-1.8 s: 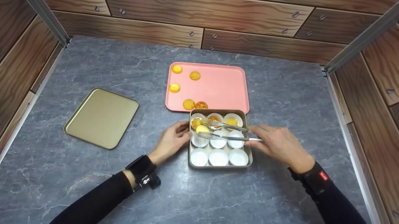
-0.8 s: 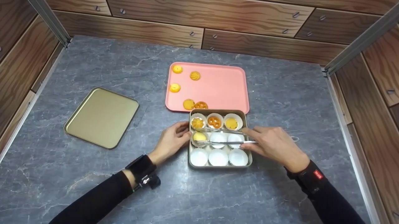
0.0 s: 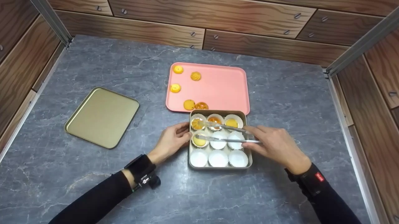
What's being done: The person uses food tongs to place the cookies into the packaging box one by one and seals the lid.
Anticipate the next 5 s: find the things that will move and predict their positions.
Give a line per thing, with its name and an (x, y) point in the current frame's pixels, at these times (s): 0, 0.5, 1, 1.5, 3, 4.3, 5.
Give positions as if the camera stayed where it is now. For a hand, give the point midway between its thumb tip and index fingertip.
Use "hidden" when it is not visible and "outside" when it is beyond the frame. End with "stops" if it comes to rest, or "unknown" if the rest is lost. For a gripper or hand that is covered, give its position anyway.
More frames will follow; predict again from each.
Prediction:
metal food tongs: (234, 135) (241, 108) (235, 104) (233, 103) (241, 96) (244, 93) (248, 94)
brown pretzel-shaped cookie: (202, 106) (202, 106) (202, 106) (202, 106) (213, 96) (221, 87) (223, 85)
square gold tin box with paper cups: (219, 140) (220, 140) (220, 139) (220, 140) (223, 133) stops
left hand: (197, 131) (197, 130) (197, 129) (197, 129) (201, 123) stops
right hand: (248, 140) (256, 119) (247, 111) (245, 111) (253, 103) (255, 101) (262, 105)

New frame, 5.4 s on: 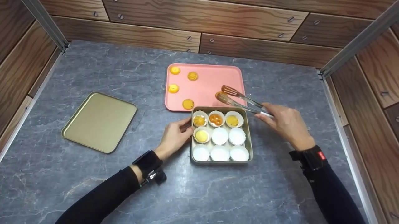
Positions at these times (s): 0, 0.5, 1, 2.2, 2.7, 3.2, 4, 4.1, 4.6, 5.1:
metal food tongs: (248, 104) (250, 117) (250, 126) (249, 135) (248, 136) (249, 132) (240, 100) (238, 94) (226, 82) (218, 81)
brown pretzel-shaped cookie: (222, 95) (222, 108) (222, 119) (221, 134) (219, 136) stops
right hand: (263, 115) (265, 126) (268, 135) (266, 141) (263, 141) (267, 139) (256, 109) (254, 106) (243, 94) (232, 92)

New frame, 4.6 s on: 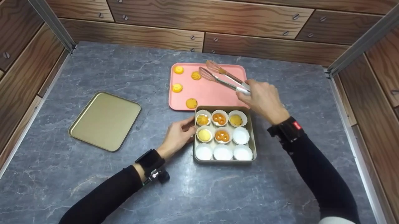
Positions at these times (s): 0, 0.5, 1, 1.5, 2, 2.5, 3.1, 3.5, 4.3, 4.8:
metal food tongs: (229, 81) (221, 80) (217, 80) (216, 80) (217, 80) (221, 81) (228, 84) (236, 90) (253, 107) (264, 112)
golden swirl cookie: (196, 75) (196, 75) (197, 74) (197, 74) (197, 74) (200, 74) (205, 74) (212, 79) (226, 95) (235, 99)
right hand: (247, 93) (236, 91) (231, 92) (229, 91) (229, 93) (235, 94) (244, 100) (251, 105) (270, 122) (281, 124)

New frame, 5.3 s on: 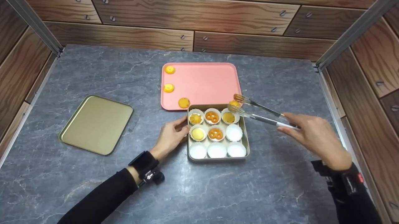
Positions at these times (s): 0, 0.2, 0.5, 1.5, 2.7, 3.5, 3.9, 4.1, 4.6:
metal food tongs: (264, 114) (265, 119) (262, 125) (263, 132) (254, 122) (225, 94) (215, 94) (214, 94) (210, 94)
golden swirl cookie: (235, 105) (234, 112) (230, 118) (235, 132) (232, 135) stops
right hand: (283, 126) (284, 130) (282, 134) (283, 137) (273, 128) (241, 104) (230, 102) (230, 102) (226, 103)

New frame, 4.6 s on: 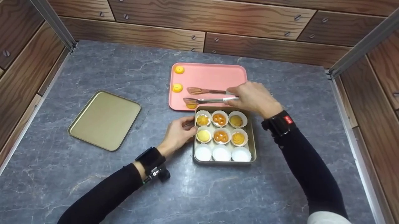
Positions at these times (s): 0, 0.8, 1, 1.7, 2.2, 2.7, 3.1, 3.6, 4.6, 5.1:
metal food tongs: (218, 96) (227, 93) (228, 94) (228, 96) (229, 95) (235, 95) (241, 100) (245, 109) (242, 137) (240, 147)
flat golden round cookie: (191, 104) (202, 93) (201, 93) (201, 93) (203, 92) (206, 88) (210, 93) (214, 101) (209, 134) (204, 148)
right hand: (234, 106) (240, 100) (240, 101) (242, 104) (245, 107) (249, 107) (256, 111) (261, 119) (262, 143) (257, 151)

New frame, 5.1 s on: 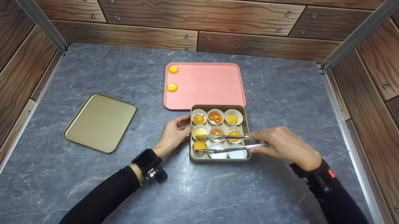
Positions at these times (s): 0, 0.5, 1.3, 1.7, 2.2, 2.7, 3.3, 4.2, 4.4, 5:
metal food tongs: (236, 143) (232, 145) (235, 144) (234, 141) (214, 99) (207, 89) (201, 88) (198, 89) (199, 89) (207, 88)
bright orange-yellow cookie: (172, 87) (172, 87) (172, 87) (172, 87) (172, 87) (172, 87) (172, 87) (172, 87) (174, 87) (181, 83)
right hand: (252, 146) (249, 147) (252, 147) (252, 142) (230, 107) (220, 98) (214, 97) (212, 99) (213, 99) (223, 101)

